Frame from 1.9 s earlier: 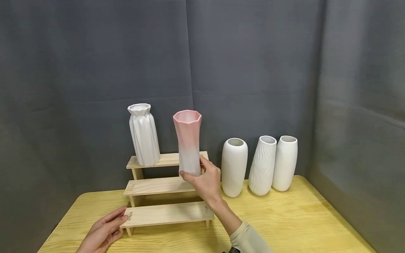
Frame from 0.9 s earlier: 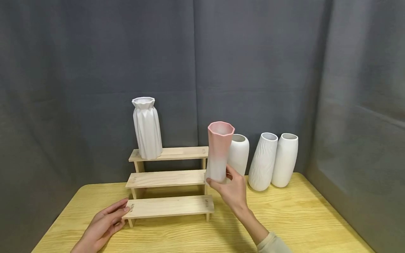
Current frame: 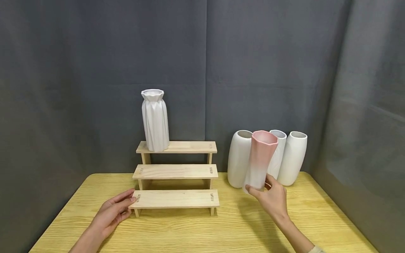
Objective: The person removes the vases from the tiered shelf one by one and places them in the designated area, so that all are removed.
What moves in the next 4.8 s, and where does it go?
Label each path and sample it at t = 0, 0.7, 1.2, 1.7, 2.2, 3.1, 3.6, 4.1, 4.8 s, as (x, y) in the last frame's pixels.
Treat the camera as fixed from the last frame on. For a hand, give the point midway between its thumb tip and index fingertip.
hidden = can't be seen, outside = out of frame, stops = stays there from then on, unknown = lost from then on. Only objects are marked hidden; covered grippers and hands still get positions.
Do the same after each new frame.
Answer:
pink and white gradient vase: (260, 162) (290, 177) (298, 178) (296, 180) stops
right hand: (250, 177) (277, 187) (283, 187) (284, 190) (284, 191) (289, 190) (281, 185) (271, 171) (238, 163)

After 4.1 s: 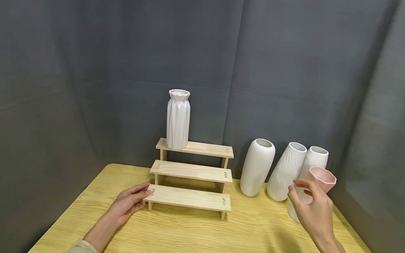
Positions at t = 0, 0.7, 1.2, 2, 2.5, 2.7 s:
right hand: (288, 181) (256, 169) (228, 170) (206, 147) (195, 140) (191, 138)

